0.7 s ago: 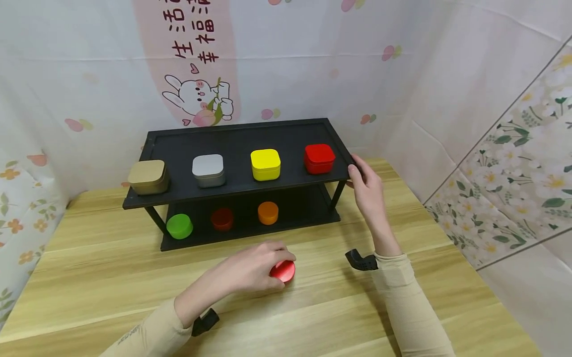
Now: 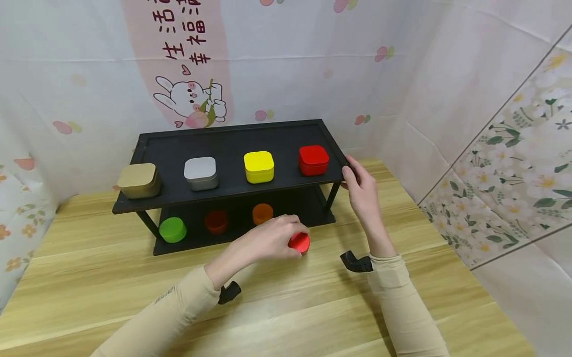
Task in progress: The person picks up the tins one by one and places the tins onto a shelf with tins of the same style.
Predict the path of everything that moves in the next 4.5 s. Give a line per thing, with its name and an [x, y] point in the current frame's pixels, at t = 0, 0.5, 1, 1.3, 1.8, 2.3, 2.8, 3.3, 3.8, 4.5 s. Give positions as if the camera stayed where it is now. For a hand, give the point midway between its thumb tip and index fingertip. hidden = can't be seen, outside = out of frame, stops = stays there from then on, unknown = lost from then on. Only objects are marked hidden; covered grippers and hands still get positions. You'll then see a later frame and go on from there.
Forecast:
round red tin: [299, 243] [309, 229] [312, 217] [314, 213] [313, 207] [313, 205] [311, 204] [311, 204] [310, 205] [305, 207]
left hand: [308, 246] [317, 232] [320, 220] [322, 216] [321, 209] [319, 208] [317, 206] [319, 206] [320, 204] [309, 220]

